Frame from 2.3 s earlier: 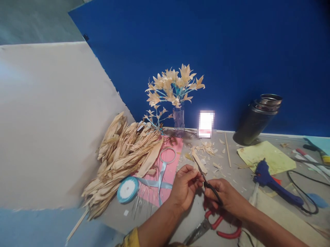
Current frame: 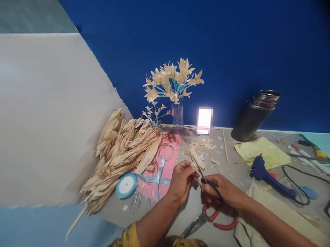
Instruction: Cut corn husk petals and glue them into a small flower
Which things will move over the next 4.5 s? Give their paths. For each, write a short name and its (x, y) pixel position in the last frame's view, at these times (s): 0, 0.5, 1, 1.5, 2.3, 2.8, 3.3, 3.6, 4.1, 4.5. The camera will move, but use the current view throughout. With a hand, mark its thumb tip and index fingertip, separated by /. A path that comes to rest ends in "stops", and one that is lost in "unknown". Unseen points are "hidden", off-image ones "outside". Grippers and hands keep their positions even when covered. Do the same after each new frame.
black-handled scissors: (204, 180) (204, 180) (204, 181) (204, 181) (219, 166) (205, 183) (205, 184) (205, 184) (205, 183) (217, 168)
small pointed corn husk petal: (194, 166) (194, 167) (194, 167) (193, 170) (204, 175) (191, 169) (191, 170) (192, 170) (191, 170) (203, 179)
left hand: (198, 168)/(194, 170) (197, 169)/(193, 170) (197, 169)/(193, 170) (196, 172)/(193, 172) (207, 178)/(202, 177) (194, 170)/(191, 170) (193, 171)/(191, 171) (193, 172)/(191, 172) (193, 170)/(191, 171) (207, 180)/(202, 180)
right hand: (200, 187)/(208, 198) (199, 187)/(209, 200) (201, 188)/(210, 200) (201, 189)/(212, 202) (206, 176)/(208, 173) (202, 193)/(210, 202) (201, 195)/(214, 202) (202, 197)/(215, 204) (200, 193)/(212, 201) (205, 182)/(208, 177)

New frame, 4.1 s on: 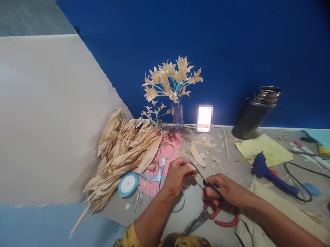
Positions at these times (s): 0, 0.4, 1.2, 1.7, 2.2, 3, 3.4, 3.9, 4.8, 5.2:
black-handled scissors: (205, 181) (217, 166) (219, 163) (221, 169) (222, 169) (225, 166) (228, 165) (223, 161) (206, 174) (209, 167)
small pointed corn husk petal: (192, 168) (203, 177) (207, 176) (207, 180) (208, 180) (209, 177) (211, 178) (201, 169) (184, 152) (184, 150)
left hand: (194, 168)/(192, 169) (207, 178)/(203, 178) (205, 174)/(207, 173) (212, 183)/(205, 183) (209, 180)/(206, 181) (209, 184)/(207, 180) (205, 176)/(205, 181) (201, 167)/(197, 172) (184, 150)/(183, 153) (185, 150)/(183, 153)
right hand: (200, 191)/(213, 199) (205, 180)/(208, 175) (208, 176)/(209, 172) (207, 183)/(213, 177) (208, 182)/(213, 177) (210, 178)/(214, 176) (210, 178)/(214, 176) (209, 170)/(212, 169) (216, 173)/(210, 171) (215, 165)/(210, 165)

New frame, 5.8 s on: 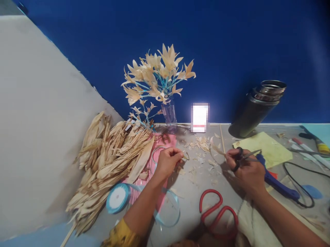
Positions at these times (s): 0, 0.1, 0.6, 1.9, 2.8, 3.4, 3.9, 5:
black-handled scissors: (242, 158) (246, 156) (213, 184) (209, 188) (210, 171) (204, 181) (205, 181) (222, 169)
small pointed corn husk petal: (185, 154) (188, 146) hidden hidden hidden hidden hidden hidden
corn husk strip: (219, 151) (219, 150) (201, 161) (184, 189) (190, 193) (195, 197) stops
small corn husk piece: hidden hidden hidden hidden (192, 164) (191, 162) (192, 162) (205, 181)
left hand: (185, 153)/(183, 155) (189, 147)/(188, 147) (206, 160)/(206, 163) (186, 187)/(192, 181) (194, 161)/(190, 166) (193, 160)/(188, 165) (194, 162)/(188, 166) (200, 172)/(203, 177)
right hand: (226, 156)/(229, 154) (228, 155)/(229, 154) (209, 177)/(209, 180) (209, 202)/(222, 203) (203, 180)/(206, 183) (199, 189)/(212, 194) (200, 190)/(213, 197) (208, 183)/(211, 175)

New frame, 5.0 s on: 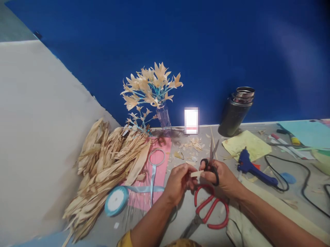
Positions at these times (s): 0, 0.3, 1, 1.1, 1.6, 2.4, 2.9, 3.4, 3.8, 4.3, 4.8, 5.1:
black-handled scissors: (210, 163) (210, 166) (211, 160) (203, 168) (199, 182) (199, 183) (200, 176) (212, 159) (195, 176) stops
small corn husk piece: (196, 174) (199, 179) (193, 171) (189, 169) (182, 169) (182, 169) (185, 166) (200, 176) (186, 162) stops
left hand: (192, 167)/(195, 172) (200, 181)/(195, 182) (191, 171)/(190, 172) (187, 169)/(186, 170) (180, 168)/(179, 169) (180, 167)/(178, 169) (183, 168)/(181, 168) (200, 179)/(195, 179) (189, 168)/(186, 168) (191, 169)/(187, 170) (189, 169)/(187, 172) (190, 169)/(186, 172)
right hand: (198, 175)/(202, 170) (198, 181)/(202, 175) (202, 170)/(203, 171) (202, 177)/(200, 181) (198, 196)/(204, 201) (197, 196)/(210, 201) (195, 188)/(203, 191) (200, 167)/(202, 166) (194, 180)/(193, 194) (191, 182)/(197, 197) stops

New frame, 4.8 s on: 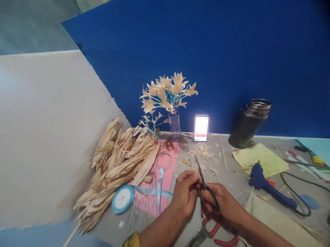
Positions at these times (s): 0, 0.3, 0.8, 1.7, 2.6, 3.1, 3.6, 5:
black-handled scissors: (204, 184) (203, 184) (203, 185) (222, 173) (204, 186) (202, 191) (221, 173) (219, 172)
small corn husk piece: (197, 169) (197, 170) (197, 171) (206, 182) (194, 174) (191, 174) (205, 181) (204, 182)
left hand: (199, 176)/(196, 179) (200, 176)/(195, 179) (200, 176)/(196, 179) (209, 184)/(204, 185) (192, 172)/(188, 174) (190, 171)/(187, 175) (206, 185)/(200, 184) (203, 182)/(198, 181)
right hand: (200, 189)/(207, 207) (200, 189)/(206, 207) (201, 190)/(206, 206) (207, 180)/(210, 175) (200, 195)/(203, 200) (196, 200)/(208, 212) (207, 179)/(210, 178) (205, 180)/(208, 180)

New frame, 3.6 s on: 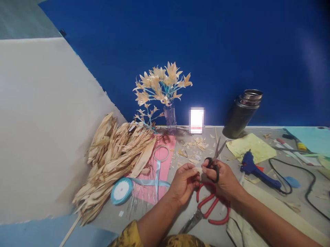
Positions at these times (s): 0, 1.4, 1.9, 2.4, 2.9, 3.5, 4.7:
black-handled scissors: (214, 161) (212, 160) (213, 162) (214, 162) (215, 160) (231, 147) (221, 151)
small corn husk piece: (199, 169) (198, 170) (198, 171) (202, 171) (202, 171) (199, 144) hidden
left hand: (200, 172)/(195, 172) (197, 170)/(192, 170) (202, 173)/(199, 175) (202, 172)/(200, 174) (202, 171)/(198, 173) (197, 147)/(197, 148) (191, 161)/(193, 163)
right hand: (201, 167)/(204, 166) (199, 168)/(202, 168) (201, 171)/(204, 168) (202, 171)/(204, 170) (203, 168)/(205, 166) (217, 151)/(221, 155) (210, 154)/(213, 156)

